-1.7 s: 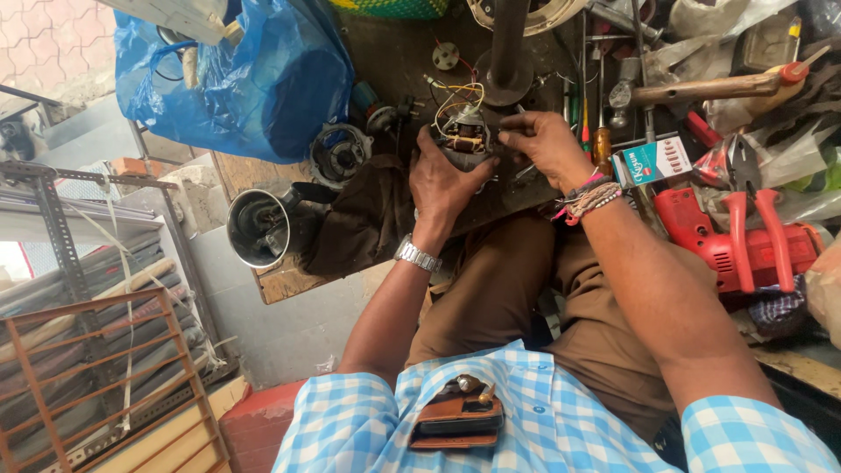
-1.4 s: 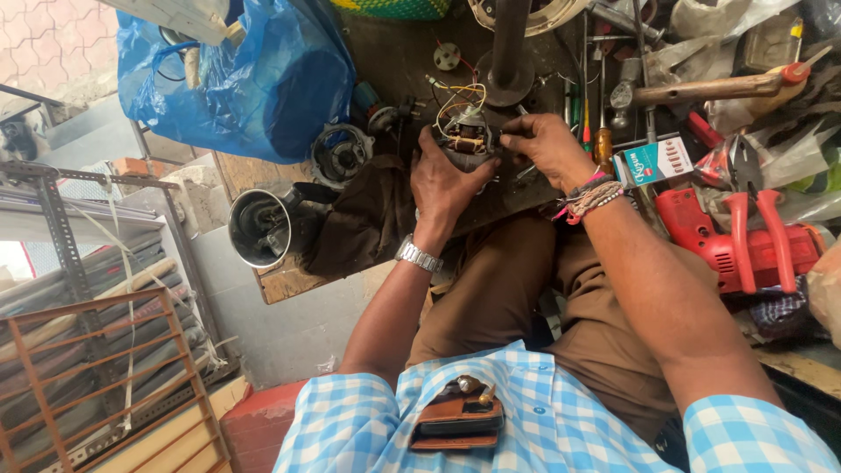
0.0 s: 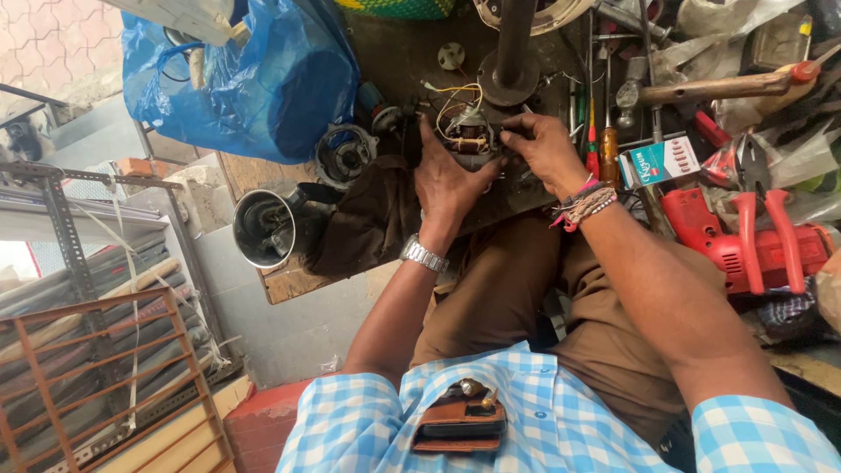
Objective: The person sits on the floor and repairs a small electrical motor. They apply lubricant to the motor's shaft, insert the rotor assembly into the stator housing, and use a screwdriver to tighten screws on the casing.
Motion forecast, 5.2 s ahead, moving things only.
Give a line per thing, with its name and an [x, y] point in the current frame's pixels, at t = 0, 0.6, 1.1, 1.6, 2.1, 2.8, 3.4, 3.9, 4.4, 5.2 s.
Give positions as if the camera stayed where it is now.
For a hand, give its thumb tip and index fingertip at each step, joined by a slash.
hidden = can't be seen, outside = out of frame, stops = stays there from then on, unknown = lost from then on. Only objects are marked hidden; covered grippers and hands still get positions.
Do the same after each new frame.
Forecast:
small electric motor with wires: [472, 137] [465, 125] [508, 105] [504, 106] [503, 114] [491, 120] [483, 119] [481, 122] [475, 122] [470, 122]
left hand: [501, 162]/[418, 117] [501, 137]/[415, 109] [548, 113]/[455, 94] [536, 120]/[471, 88] [521, 125]/[477, 94] [491, 120]/[459, 99] [480, 123]/[462, 110] [480, 126]/[459, 115] [503, 137]/[426, 112] [513, 137]/[412, 108]
right hand: [502, 136]/[498, 128] [519, 142]/[524, 120] [526, 162]/[548, 134] [531, 154]/[551, 139] [524, 152]/[534, 130] [498, 166]/[544, 110] [507, 144]/[518, 125] [493, 163]/[517, 132] [500, 182]/[538, 122] [500, 178]/[505, 136]

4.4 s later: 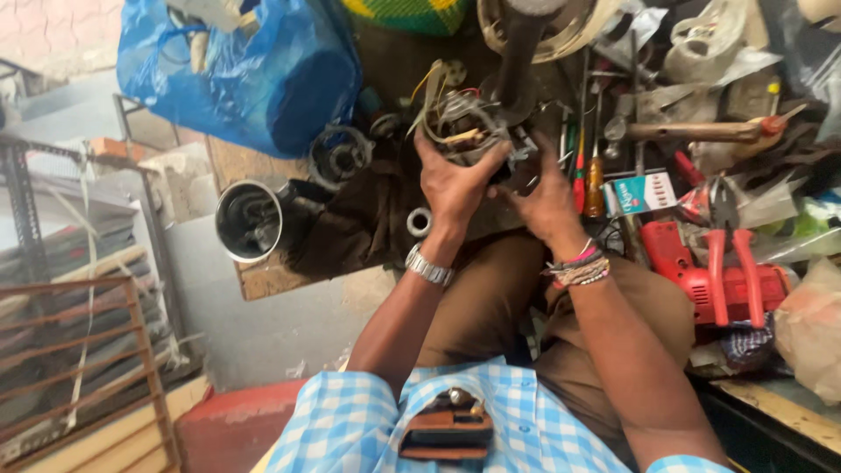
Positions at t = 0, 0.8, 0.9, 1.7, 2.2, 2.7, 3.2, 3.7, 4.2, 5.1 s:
small electric motor with wires: [476, 131] [471, 132] [471, 132] [471, 134] [472, 134] [471, 136] [471, 140] [462, 150] stops
left hand: [503, 148]/[428, 119] [512, 148]/[416, 113] [513, 151]/[417, 112] [514, 153]/[416, 109] [512, 155]/[417, 109] [510, 154]/[416, 111] [510, 158]/[416, 116] [498, 166]/[411, 128] [493, 170]/[409, 135] [488, 166]/[409, 135]
right hand: [495, 192]/[535, 138] [495, 188]/[503, 148] [496, 187]/[503, 148] [493, 188]/[495, 164] [493, 187]/[494, 162] [493, 187]/[494, 162] [498, 187]/[494, 154] [489, 197]/[500, 151] [489, 194]/[496, 151] [479, 195]/[493, 153]

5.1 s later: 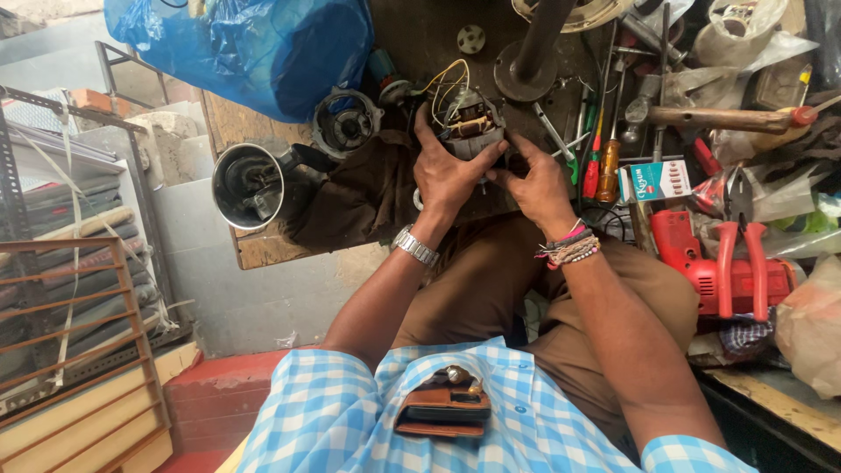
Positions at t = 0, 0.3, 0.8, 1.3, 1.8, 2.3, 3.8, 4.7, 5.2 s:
oil bottle with red nozzle: [777, 134] [777, 134] [777, 134] [780, 116] [806, 96] [560, 127] [539, 124] stops
right hand: [489, 174]/[507, 132] [487, 175]/[508, 133] [506, 183]/[514, 144] [765, 145]/[797, 119] [772, 120]/[805, 105] [554, 149]/[579, 112] [536, 143]/[549, 110] stops

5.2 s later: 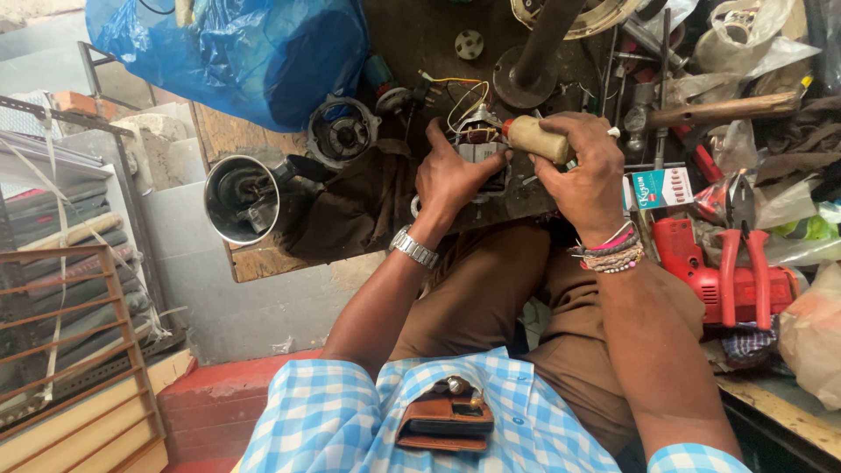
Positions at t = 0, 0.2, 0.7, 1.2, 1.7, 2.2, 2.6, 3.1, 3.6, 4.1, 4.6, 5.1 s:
small electric motor with wires: [480, 141] [475, 140] [462, 130] [460, 129] [506, 131] [499, 138] [500, 147] [495, 149] [494, 149] [492, 143] [487, 137] [482, 139]
oil bottle with red nozzle: [539, 139] [561, 128] [799, 133] [781, 129] [761, 125] stops
hammer with wooden handle: [706, 112] [706, 112] [706, 112] [706, 112] [706, 112] [706, 112] [706, 112] [706, 112] [705, 106] [709, 110] [615, 139] [616, 142]
left hand: [508, 156]/[431, 120] [499, 153]/[423, 121] [487, 140]/[417, 114] [490, 143]/[412, 111] [479, 126]/[495, 112] [472, 133]/[503, 120] [470, 138]/[498, 129] [466, 142]/[492, 130] [458, 129]/[501, 131] [452, 121]/[505, 128] [449, 119]/[505, 121] [444, 123]/[500, 116]
right hand: [534, 154]/[547, 123] [543, 144]/[570, 110] [753, 142]/[828, 115] [691, 131]/[735, 105] [499, 176]/[552, 114] [500, 179]/[541, 117] [501, 190]/[543, 119] [496, 184]/[529, 132] [670, 117]/[674, 102] [709, 114]/[696, 106] [594, 155]/[628, 122] [583, 156]/[613, 118]

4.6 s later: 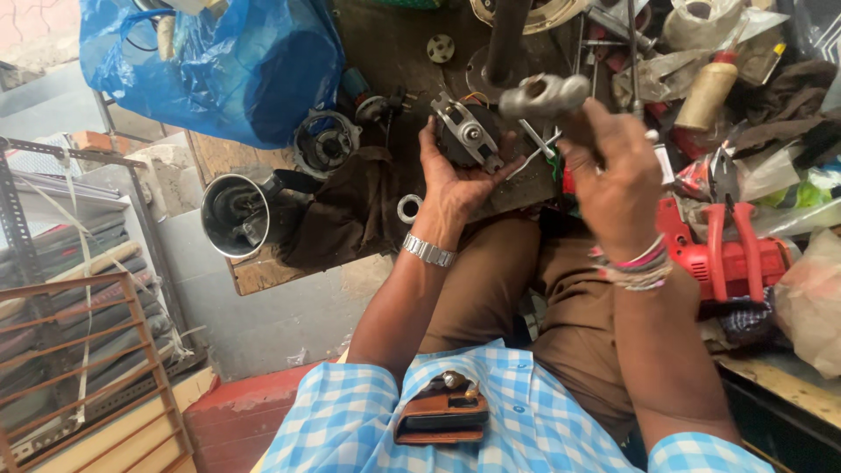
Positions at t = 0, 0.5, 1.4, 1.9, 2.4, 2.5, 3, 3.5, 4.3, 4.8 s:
small electric motor with wires: [467, 134] [461, 136] [454, 118] [448, 124] [470, 129] [474, 133] stops
hammer with wooden handle: [573, 124] [566, 126] [554, 150] [540, 155] [630, 111] [631, 115] [636, 135] stops
left hand: [428, 120]/[483, 117] [422, 124]/[476, 112] [416, 117]/[469, 102] [409, 121]/[459, 96] [430, 123]/[467, 109] [437, 128]/[472, 114] [446, 131]/[471, 119] stops
right hand: [561, 141]/[589, 106] [547, 143]/[566, 104] [543, 159]/[557, 132] [524, 172]/[527, 139] [630, 112]/[649, 89] [569, 109]/[599, 83] [486, 174]/[499, 109] [475, 173]/[510, 108] [473, 171]/[527, 139] [477, 177]/[515, 115]

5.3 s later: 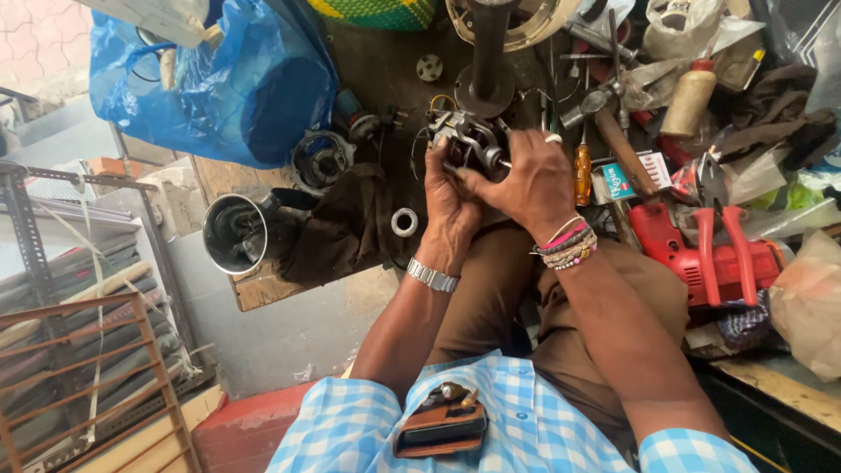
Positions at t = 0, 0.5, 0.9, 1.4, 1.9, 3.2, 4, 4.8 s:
small electric motor with wires: [470, 145] [470, 147] [466, 148] [468, 145] [463, 147] [466, 139] stops
left hand: [441, 132]/[456, 129] [440, 141]/[451, 135] [441, 148]/[460, 138] [440, 147]/[454, 139] [438, 146]/[452, 136] [440, 139]/[452, 129] [436, 146]/[443, 129] [440, 146]/[438, 127]
right hand: [469, 177]/[507, 138] [465, 179]/[517, 128] [466, 186]/[501, 126] [464, 182]/[504, 142] [459, 181]/[495, 126] [464, 177]/[505, 155] [460, 184]/[498, 121] [457, 179]/[498, 129]

